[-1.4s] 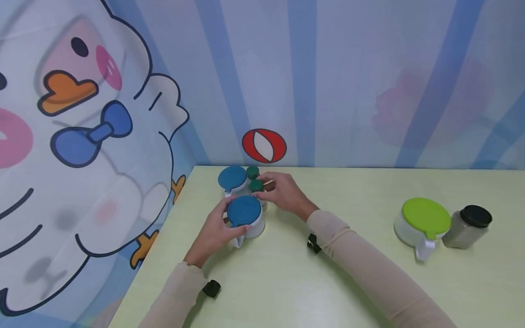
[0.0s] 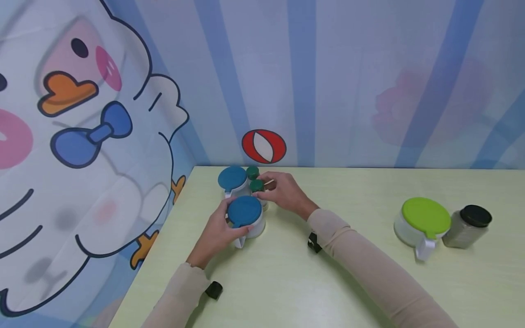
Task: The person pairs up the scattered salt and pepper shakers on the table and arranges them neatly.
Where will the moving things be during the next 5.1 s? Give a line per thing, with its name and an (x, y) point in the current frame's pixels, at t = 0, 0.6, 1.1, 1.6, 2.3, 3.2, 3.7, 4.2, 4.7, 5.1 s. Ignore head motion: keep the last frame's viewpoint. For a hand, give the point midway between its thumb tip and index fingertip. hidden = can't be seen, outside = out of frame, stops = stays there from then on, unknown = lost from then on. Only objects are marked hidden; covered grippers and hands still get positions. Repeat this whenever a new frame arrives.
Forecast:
white seasoning pot with blue lid: (246, 217) (246, 216) (247, 213) (252, 210) (265, 208) (288, 206) (302, 208) (315, 209) (329, 213) (336, 217)
small shaker with green cap: (259, 192) (259, 192) (267, 191) (278, 189) (298, 191) (331, 198) (353, 200) (367, 208) (374, 215) (377, 215)
left hand: (245, 207) (246, 206) (247, 202) (252, 199) (264, 198) (286, 197) (300, 197) (312, 199) (324, 203) (331, 206)
right hand: (255, 187) (255, 186) (262, 183) (272, 180) (292, 181) (324, 189) (343, 189) (357, 197) (364, 203) (367, 203)

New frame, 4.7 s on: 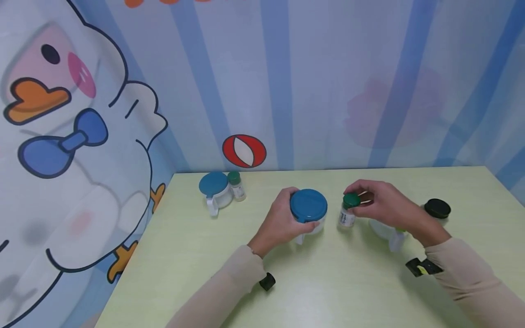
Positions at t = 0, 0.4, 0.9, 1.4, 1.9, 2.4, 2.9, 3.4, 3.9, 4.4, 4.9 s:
white seasoning pot with blue lid: (308, 211) (315, 215) (320, 217) (327, 218) stops
left hand: (304, 202) (311, 205) (316, 207) (320, 208) (320, 209) (319, 211) (320, 211) (320, 211) (306, 201) (289, 195) (278, 192)
right hand: (340, 200) (342, 201) (344, 202) (343, 204) (343, 205) (343, 204) (344, 206) (344, 206) (333, 199) (318, 195) (306, 188)

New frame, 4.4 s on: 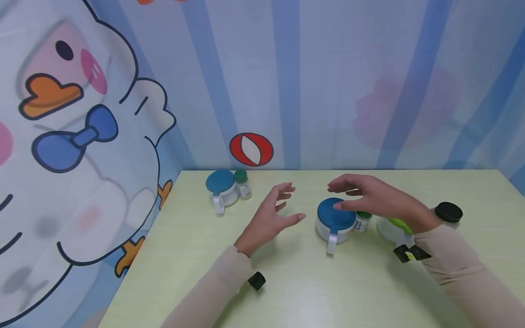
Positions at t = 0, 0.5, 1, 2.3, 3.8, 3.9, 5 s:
small shaker with green cap: (243, 184) (243, 184) (243, 184) (243, 184) (245, 188) (245, 188) (252, 189)
left hand: (296, 195) (285, 191) (266, 185) (221, 174) (225, 182) stops
right hand: (325, 195) (314, 188) (296, 185) (249, 179) (240, 181) (240, 183) (247, 182)

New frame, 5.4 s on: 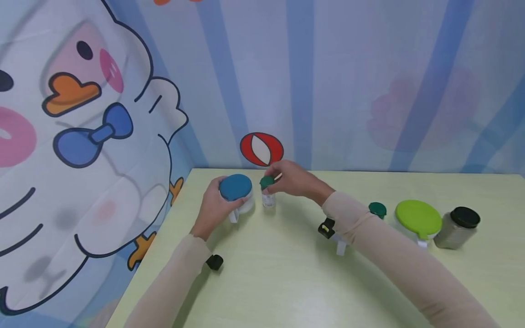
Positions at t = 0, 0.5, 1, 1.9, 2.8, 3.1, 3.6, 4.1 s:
white seasoning pot with blue lid: (237, 193) (248, 197) (257, 206) (275, 217) (280, 221) stops
small shaker with green cap: (268, 191) (278, 196) (289, 204) (302, 213) (307, 218) stops
left hand: (237, 185) (248, 188) (256, 197) (274, 207) (279, 211) stops
right hand: (263, 185) (273, 190) (283, 197) (296, 206) (299, 211) stops

